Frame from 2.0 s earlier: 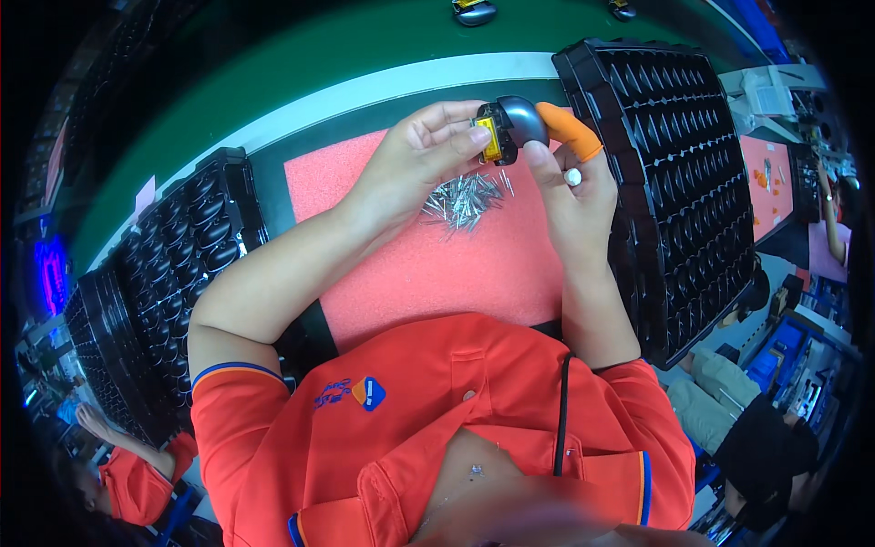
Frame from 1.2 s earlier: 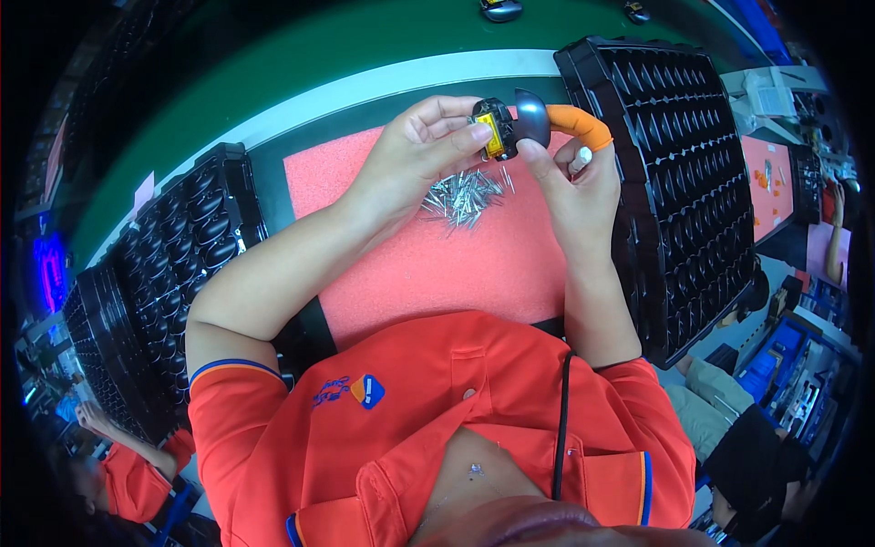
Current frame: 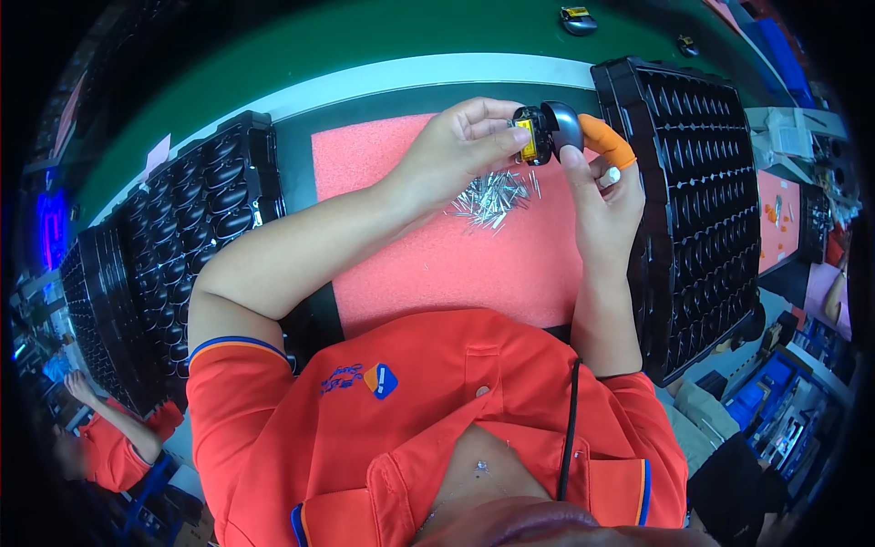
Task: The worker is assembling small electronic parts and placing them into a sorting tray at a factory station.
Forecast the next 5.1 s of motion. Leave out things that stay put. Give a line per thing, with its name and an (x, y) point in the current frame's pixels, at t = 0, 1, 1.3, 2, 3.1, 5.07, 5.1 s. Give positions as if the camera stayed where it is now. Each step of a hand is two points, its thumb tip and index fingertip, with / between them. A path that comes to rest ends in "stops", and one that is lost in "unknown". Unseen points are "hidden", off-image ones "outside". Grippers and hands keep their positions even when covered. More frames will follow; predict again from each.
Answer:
black earbud case insert with yellow battery: (532, 137) (533, 138) (528, 126) (534, 118) (537, 141) outside outside
glossy dark earbud case shell: (563, 130) (548, 138) (544, 129) (527, 142) (539, 158) (439, 2) (432, 2)
slim white hand tool: (610, 178) (595, 174) (560, 186) (638, 170) (591, 237) (644, 289) (652, 299)
left hand: (528, 130)/(529, 117) (521, 125)/(525, 109) (510, 106)/(511, 101) (511, 102)/(532, 113) (542, 189)/(554, 125) (446, 2)/outside (441, 1)/outside
right hand: (561, 152)/(584, 123) (551, 157)/(563, 133) (551, 188)/(556, 161) (589, 155)/(594, 131) (552, 184)/(560, 158) (622, 262)/(608, 231) (635, 266)/(625, 239)

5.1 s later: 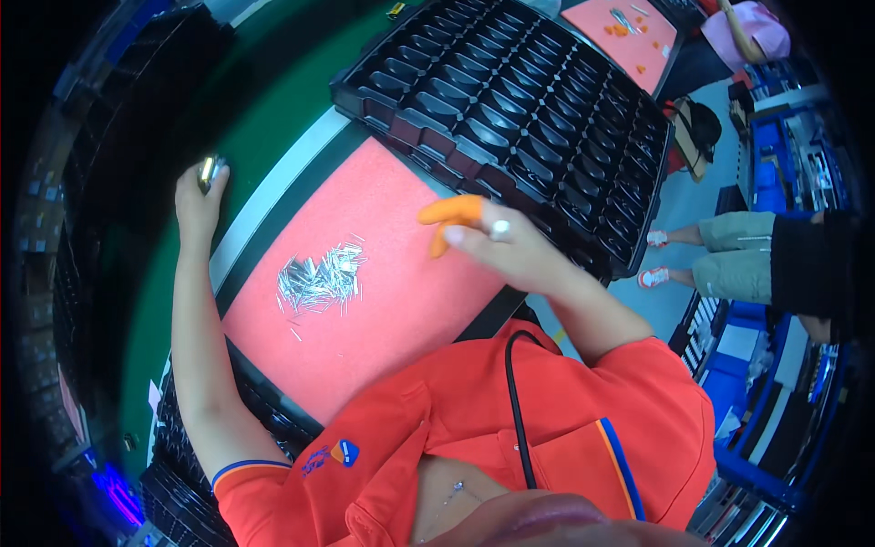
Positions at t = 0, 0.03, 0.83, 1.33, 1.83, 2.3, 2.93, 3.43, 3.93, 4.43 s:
glossy dark earbud case shell: (217, 170) (215, 173) (229, 148) stops
glossy dark earbud case shell: hidden hidden (408, 212) (353, 243) (355, 241) (361, 239) (362, 229) (365, 181) stops
slim white hand tool: (499, 230) (517, 230) (485, 274) (454, 265) (434, 233) (433, 204) (433, 182) (394, 175) (401, 159) (639, 118)
left hand: (222, 164)/(202, 159) (220, 166)/(200, 162) (327, 240)/(338, 205) (334, 247)/(342, 214) (338, 243)/(341, 215) (345, 241)/(353, 215) (347, 232)/(349, 201) (307, 217)/(306, 190) (303, 219)/(304, 196) (302, 219)/(302, 197)
right hand: (451, 233)/(427, 218) (468, 223)/(448, 209) (450, 228)/(440, 211) (395, 246)/(390, 222) (379, 239)/(380, 212) (380, 227)/(370, 201) (384, 209)/(377, 197) (376, 178)/(392, 164) (393, 177)/(409, 155) (620, 119)/(633, 119)

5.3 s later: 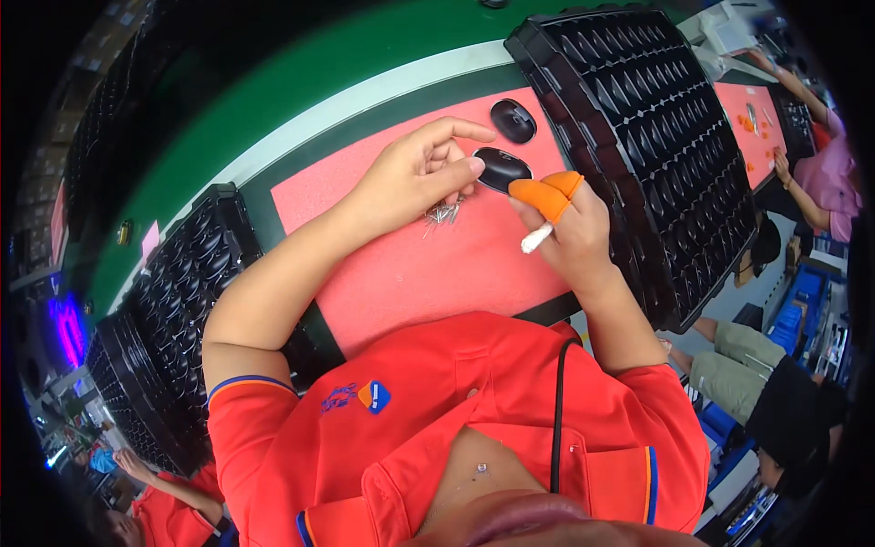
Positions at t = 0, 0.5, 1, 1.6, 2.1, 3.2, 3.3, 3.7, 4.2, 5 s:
glossy dark earbud case shell: (502, 170) (490, 157) (485, 132) stops
glossy dark earbud case shell: hidden hidden hidden hidden (603, 150) (502, 130) (514, 133) (535, 149) (504, 118) (474, 119)
black earbud case insert with yellow battery: (124, 232) (124, 232) (124, 232) (124, 232) (124, 232) (124, 232) (124, 232) (154, 179) (414, 144) (415, 136)
slim white hand tool: (537, 238) (517, 211) (491, 169) (673, 279) (667, 198) (569, 128) (581, 138) (602, 155) (573, 137) (522, 135)
left hand: (480, 164)/(493, 141) (461, 153)/(474, 128) (425, 134)/(437, 109) (421, 131)/(429, 110) (427, 119)/(436, 107) (380, 83)/(394, 48) (268, 80)/(267, 42) (158, 169)/(153, 159) (434, 127)/(446, 107) (434, 133)/(441, 113)
right hand: (518, 204)/(524, 188) (504, 189)/(509, 177) (499, 170)/(514, 160) (669, 276)/(678, 274) (622, 180)/(616, 174) (529, 117)/(515, 133) (544, 122)/(525, 134) (567, 139)/(545, 143) (523, 131)/(516, 102) (473, 140)/(490, 113)

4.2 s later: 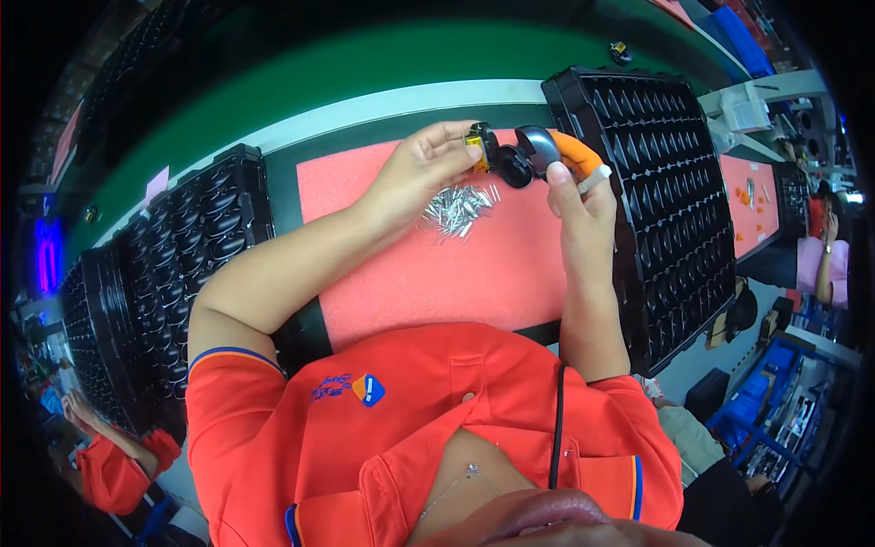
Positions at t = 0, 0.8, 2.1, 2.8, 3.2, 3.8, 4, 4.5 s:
glossy dark earbud case shell: (539, 150) (512, 148) (475, 161) (493, 188) (495, 181) (493, 201) (493, 220) (491, 223)
black earbud case insert with yellow battery: (480, 148) (478, 146) (472, 136) (480, 169) (479, 166) (484, 186) (488, 202) (486, 204)
slim white hand tool: (593, 179) (549, 169) (565, 197) (562, 211) (549, 233) (614, 240) (601, 199) (592, 205)
left hand: (478, 143)/(488, 129) (475, 148)/(483, 133) (468, 131)/(485, 135) (499, 206)/(508, 156) (498, 201)/(507, 147) (501, 222)/(504, 178) (497, 239)/(504, 196) (500, 244)/(499, 201)
right hand: (553, 165)/(551, 139) (505, 164)/(524, 143) (528, 191)/(535, 171) (514, 192)/(520, 173) (509, 198)/(518, 171) (571, 186)/(573, 144) (612, 167)/(583, 114) (573, 184)/(558, 127)

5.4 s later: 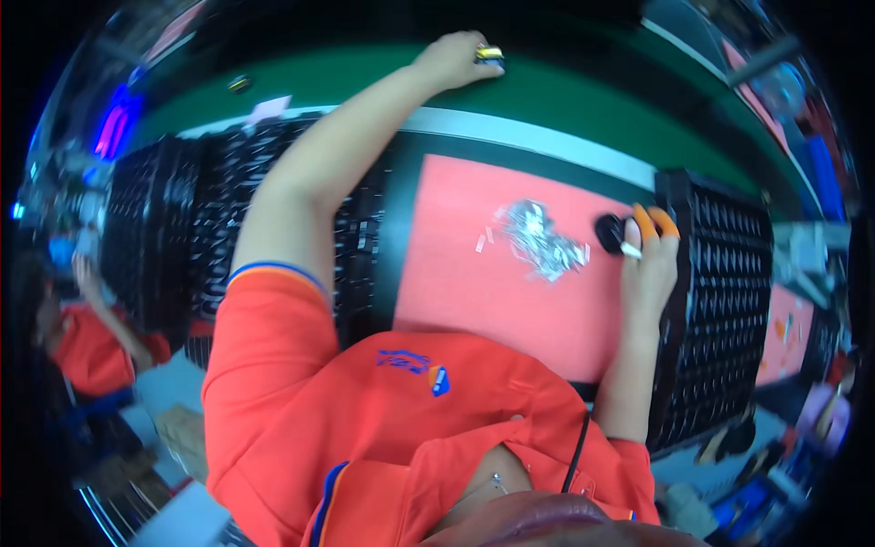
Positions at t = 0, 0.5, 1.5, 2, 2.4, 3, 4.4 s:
glossy dark earbud case shell: (610, 234) (603, 242) (626, 226) (616, 219) (611, 219) stops
black earbud case insert with yellow battery: (239, 83) (243, 77) (603, 213) stops
slim white hand tool: (630, 250) (603, 264) (639, 289) (630, 271) (628, 263) (619, 256) (622, 247)
left hand: (499, 69)/(477, 45) (255, 75)/(253, 63) (585, 197)/(592, 195) (584, 205)/(590, 199) (583, 207)/(591, 194) (581, 208)/(588, 192) (578, 207)/(582, 192)
right hand: (633, 226)/(640, 213) (595, 247)/(620, 233) (613, 244)/(633, 224) (600, 234)/(620, 217) (592, 238)/(617, 221) (590, 235)/(609, 221) (595, 235)/(610, 226)

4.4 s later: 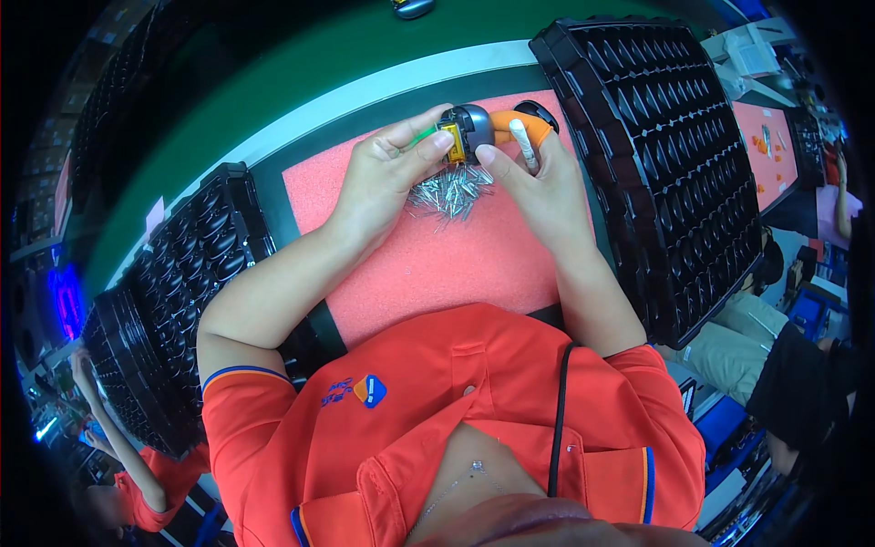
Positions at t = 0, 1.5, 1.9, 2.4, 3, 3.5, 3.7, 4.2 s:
glossy dark earbud case shell: (474, 131) (450, 142) (473, 143) (480, 157) (476, 161) (471, 155) (465, 152) (482, 200)
black earbud case insert with yellow battery: (455, 138) (440, 126) (448, 142) (456, 152) (458, 152) (456, 147) (451, 143) (473, 183)
slim white hand tool: (524, 145) (503, 163) (508, 170) (565, 164) (536, 194) (530, 208) (519, 195) (590, 158)
left hand: (444, 134)/(449, 111) (425, 111)/(460, 119) (479, 171)/(473, 112) (482, 187)/(480, 127) (483, 190)/(481, 129) (482, 183)/(481, 123) (479, 179)/(479, 129) (490, 221)/(494, 169)
right hand: (482, 150)/(500, 130) (501, 180)/(505, 155) (506, 180)/(506, 157) (517, 158)/(516, 139) (497, 172)/(503, 144) (486, 183)/(492, 150) (494, 171)/(499, 138) (592, 125)/(553, 67)

